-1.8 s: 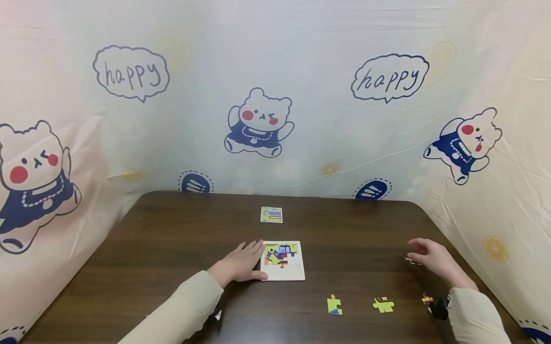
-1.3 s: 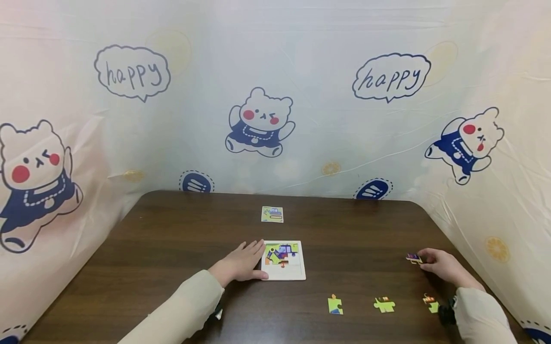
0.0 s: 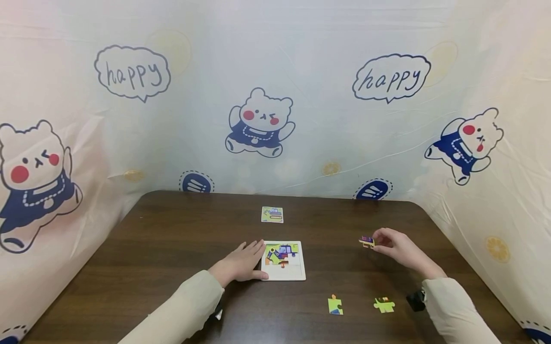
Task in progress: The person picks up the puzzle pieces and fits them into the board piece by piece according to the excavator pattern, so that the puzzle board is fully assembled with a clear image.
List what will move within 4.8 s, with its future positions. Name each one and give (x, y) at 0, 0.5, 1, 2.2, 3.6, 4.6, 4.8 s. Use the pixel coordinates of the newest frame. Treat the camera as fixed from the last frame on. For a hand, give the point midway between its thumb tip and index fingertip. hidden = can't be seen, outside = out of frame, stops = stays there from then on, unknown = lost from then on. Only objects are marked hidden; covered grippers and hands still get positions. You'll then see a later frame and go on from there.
purple puzzle piece: (368, 243) (334, 242) (304, 253) (294, 257) stops
right hand: (366, 245) (332, 245) (302, 255) (289, 261) (314, 284) (334, 309) (333, 307)

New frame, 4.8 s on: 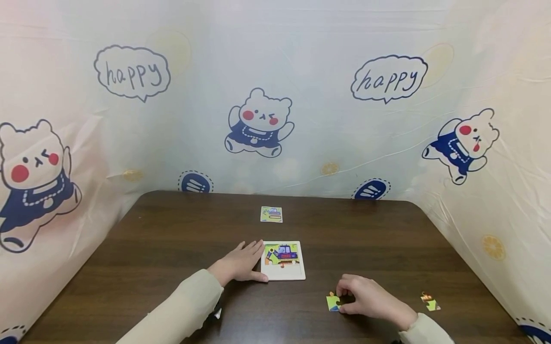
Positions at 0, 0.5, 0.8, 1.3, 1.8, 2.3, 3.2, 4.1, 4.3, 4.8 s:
green and blue puzzle piece: (333, 302) (322, 278) (303, 265) (277, 266) (271, 270) stops
right hand: (332, 305) (320, 282) (301, 269) (274, 268) (269, 272) (267, 272) (267, 268) (267, 268) (275, 264) (319, 262)

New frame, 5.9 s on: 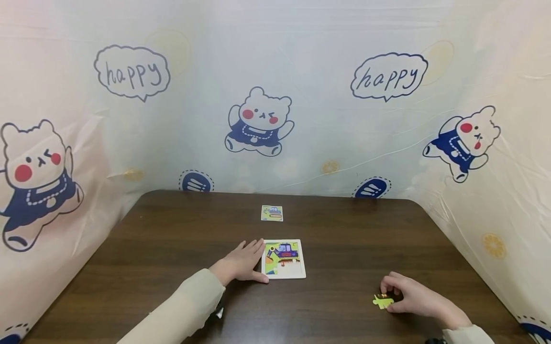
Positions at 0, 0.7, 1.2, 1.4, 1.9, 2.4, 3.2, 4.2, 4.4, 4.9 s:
green puzzle piece with side tabs: (383, 301) (379, 295) (360, 280) (351, 274) (323, 263) (298, 259) (283, 268) stops
right hand: (378, 304) (373, 297) (355, 284) (345, 278) (317, 266) (294, 261) (278, 270) (278, 273) (279, 273) (308, 265)

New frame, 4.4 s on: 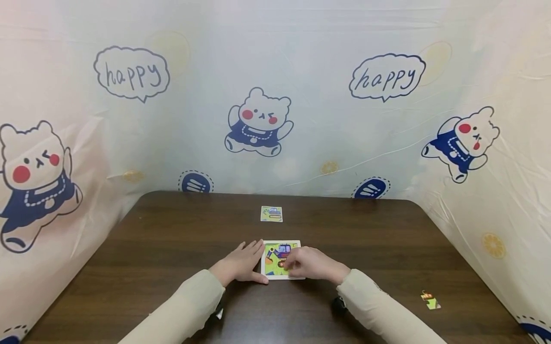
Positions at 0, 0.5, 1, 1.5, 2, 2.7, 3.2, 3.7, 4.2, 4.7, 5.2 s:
green and orange puzzle piece: (430, 301) (430, 301) (430, 301) (430, 301) (430, 301) (430, 300) (427, 296) (401, 273) (365, 258) (326, 259) hidden
right hand: (279, 273) (307, 265) (346, 264) (384, 271) (411, 287) (425, 303) (422, 299) (394, 276) (357, 259) (317, 260) unknown

